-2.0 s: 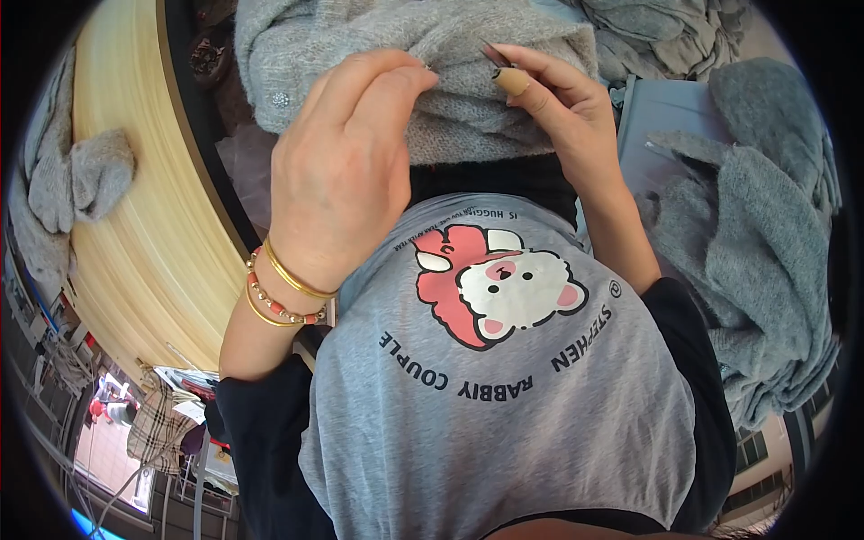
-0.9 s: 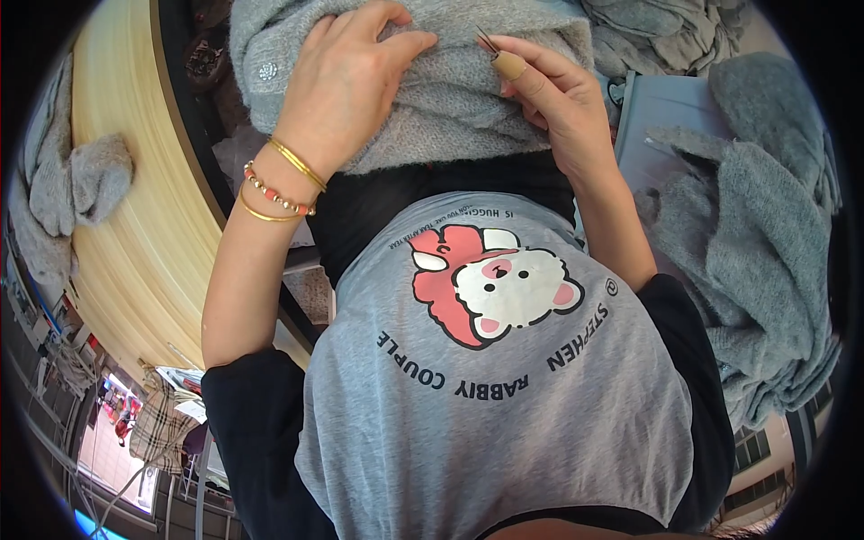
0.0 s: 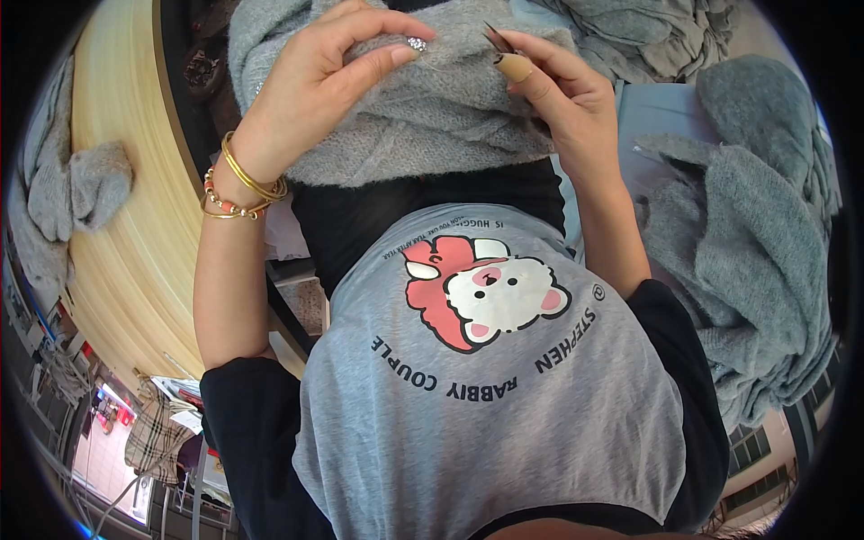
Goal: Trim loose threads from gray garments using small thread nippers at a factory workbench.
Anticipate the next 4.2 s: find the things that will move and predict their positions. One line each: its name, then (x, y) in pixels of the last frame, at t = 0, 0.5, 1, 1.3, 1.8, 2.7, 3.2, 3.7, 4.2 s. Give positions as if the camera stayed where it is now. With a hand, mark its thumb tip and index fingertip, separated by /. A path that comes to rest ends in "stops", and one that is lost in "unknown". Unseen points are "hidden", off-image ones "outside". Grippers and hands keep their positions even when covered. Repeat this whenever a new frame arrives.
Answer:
small thread nippers: (502, 45) (486, 41) (486, 35) (486, 33) (502, 51) (465, 77) (468, 74) (598, 60) (687, 56)
gray knit cardigan: (419, 101) (419, 109) (425, 111) (425, 109) (408, 101) (387, 127) (387, 128) (377, 70) hidden
left hand: (413, 49)/(430, 38) (409, 76)/(420, 56) (423, 104)/(443, 73) (435, 93)/(439, 73) (390, 40)/(400, 30) (415, 52)/(419, 54) (416, 61)/(419, 61) (312, 125)/(314, 14) unknown
right hand: (513, 64)/(500, 37) (491, 63)/(481, 32) (491, 56)/(481, 44) (493, 54)/(483, 43) (488, 61)/(482, 25) (469, 90)/(456, 61) (471, 88)/(456, 67) (580, 75)/(570, 44) (690, 72)/(678, 43)

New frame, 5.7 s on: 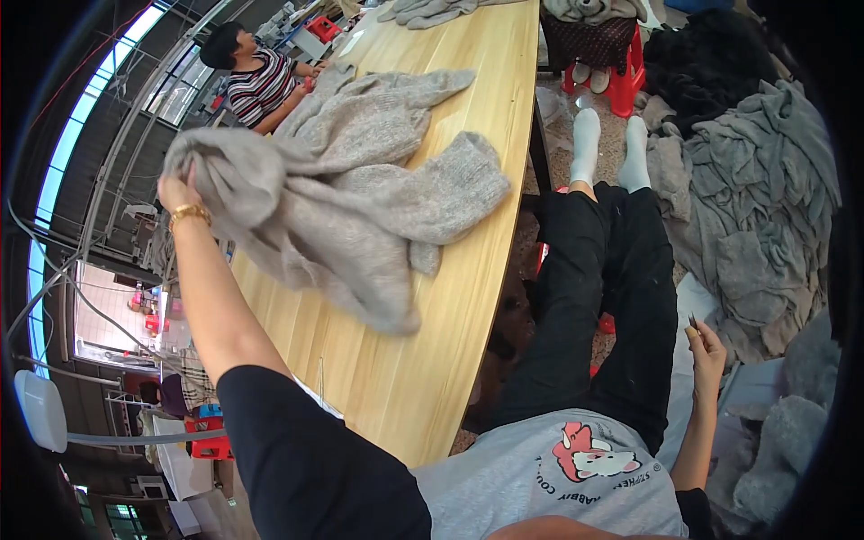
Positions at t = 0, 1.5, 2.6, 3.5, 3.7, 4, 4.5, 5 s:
small thread nippers: (694, 325) (736, 403) (699, 348) (668, 350) (668, 348) (680, 348) (647, 324) (670, 317)
gray knit cardigan: (304, 223) hidden (487, 270) stops
gray knit cardigan: hidden (808, 348) (618, 313) (583, 343) (580, 339) (575, 337) (608, 341) (605, 342)
left hand: (196, 169)/(190, 164) (822, 266)/(822, 264) (563, 314)/(587, 286) (524, 320)/(533, 304) (518, 312)/(531, 290) (528, 313)/(535, 304) (622, 334)/(630, 304) (601, 327)/(612, 301)
right hand: (690, 333)/(693, 324) (732, 406)/(733, 397) (687, 349)/(694, 334) (656, 352)/(658, 349) (657, 350)/(658, 348) (670, 350)/(669, 339) (630, 338)/(629, 319) (653, 328)/(648, 319)

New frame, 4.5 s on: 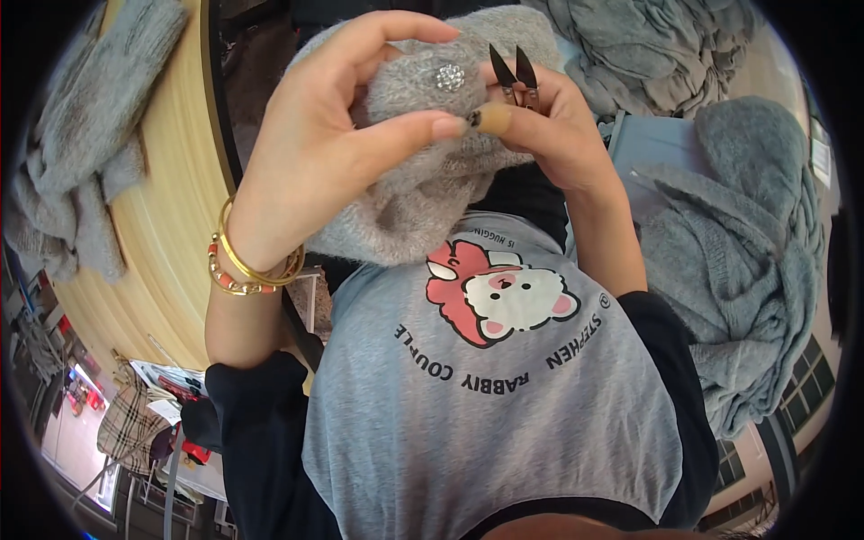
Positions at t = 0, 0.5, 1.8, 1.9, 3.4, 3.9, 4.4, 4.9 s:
small thread nippers: (517, 81) (567, 63) (533, 72) (528, 68) (442, 114) (519, 101) (556, 81) (563, 77)
gray knit cardigan: (425, 142) (419, 144) (435, 155) (435, 153) (412, 183) (388, 169) (390, 158) (398, 154)
left hand: (453, 121)/(455, 42) (391, 117)/(399, 51) (383, 78)/(409, 80) (377, 73)/(403, 74) (374, 92)/(379, 66) (329, 38)/(381, 43) (361, 82)/(398, 54) (291, 110)/(340, 67)
right hand: (480, 121)/(464, 78) (532, 88)/(513, 71) (505, 85)/(495, 67) (504, 85)/(495, 63) (469, 130)/(441, 102) (460, 135)/(453, 116) (513, 95)/(507, 84) (523, 88)/(515, 80)

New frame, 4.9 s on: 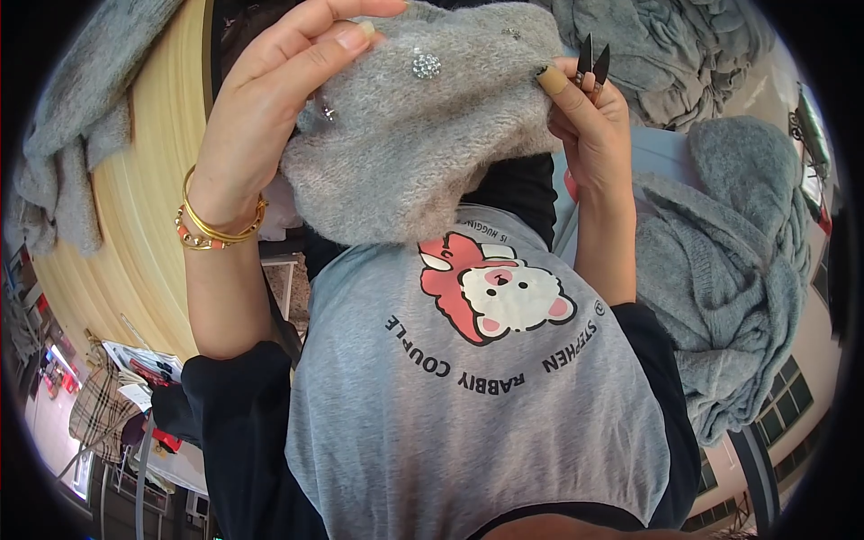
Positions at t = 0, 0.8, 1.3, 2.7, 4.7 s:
small thread nippers: (591, 72) (593, 71) (596, 67) (473, 78) (709, 151)
left hand: (318, 40)/outside (381, 64)/(401, 28) (352, 35)/(367, 23) (406, 41)/(421, 18) unknown
right hand: (549, 75)/(541, 67) (566, 69)/(559, 66) (567, 70)/(563, 69) (487, 102)/(467, 62) (718, 166)/(703, 145)

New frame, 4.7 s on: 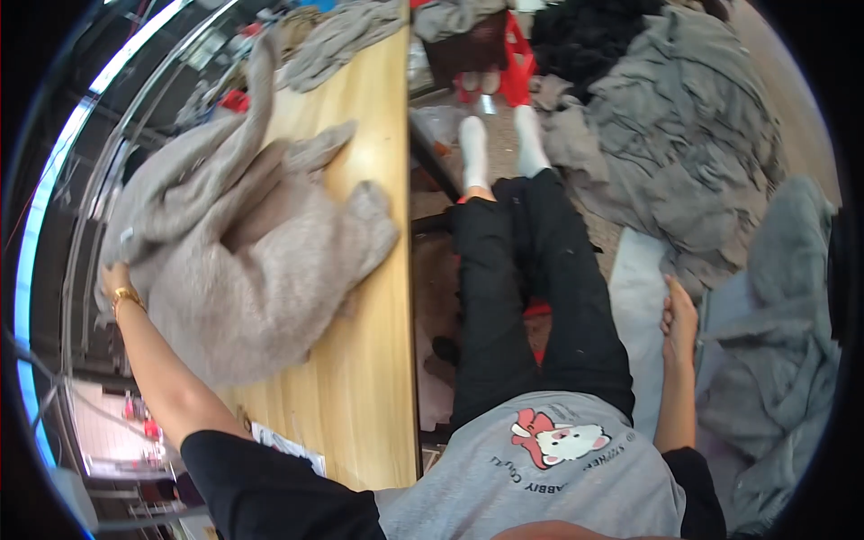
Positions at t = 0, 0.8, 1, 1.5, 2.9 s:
small thread nippers: (667, 279) (691, 321) (696, 330) (707, 352) hidden
gray knit cardigan: (243, 250) hidden hidden hidden (294, 298)
gray knit cardigan: hidden hidden hidden (827, 325) (757, 364)
right hand: (674, 285)/(666, 277) (705, 329)/(699, 322) (714, 346)/(706, 339) (704, 359)/(703, 352) (728, 387)/(733, 382)

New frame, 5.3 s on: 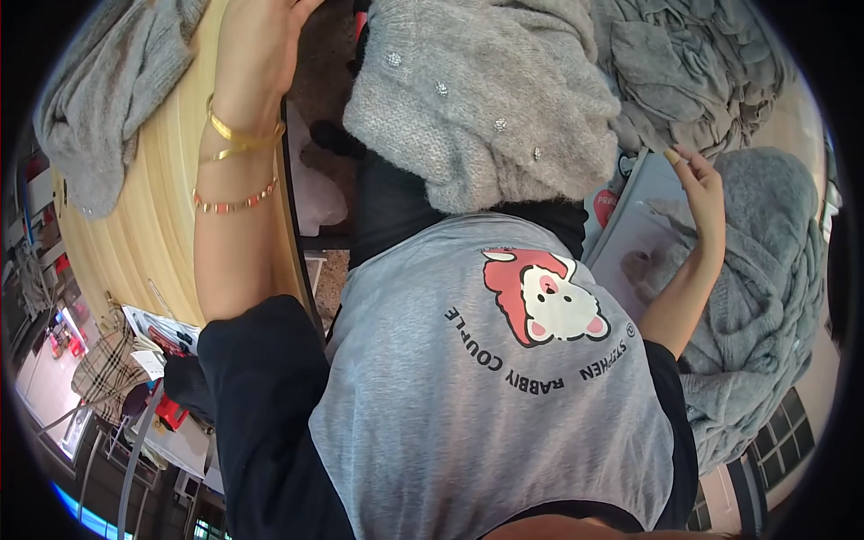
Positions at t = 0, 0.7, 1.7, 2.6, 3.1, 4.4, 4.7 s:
small thread nippers: (679, 157) (591, 101) (502, 114) (523, 98) (537, 98) (495, 101) (500, 101)
gray knit cardigan: (479, 101) (494, 110) (485, 105) (491, 113) (496, 121) (497, 126) (505, 126)
left hand: outside (452, 98)/(438, 103) (438, 112)/(433, 111) (431, 101)/(429, 93) (476, 88)/(468, 75) (452, 84)/(455, 79) (458, 85)/(460, 79)
right hand: (670, 161)/(670, 155) (578, 115)/(574, 76) (499, 134)/(488, 94) (519, 117)/(507, 80) (526, 113)/(532, 84) (499, 114)/(499, 97) (503, 114)/(500, 96)

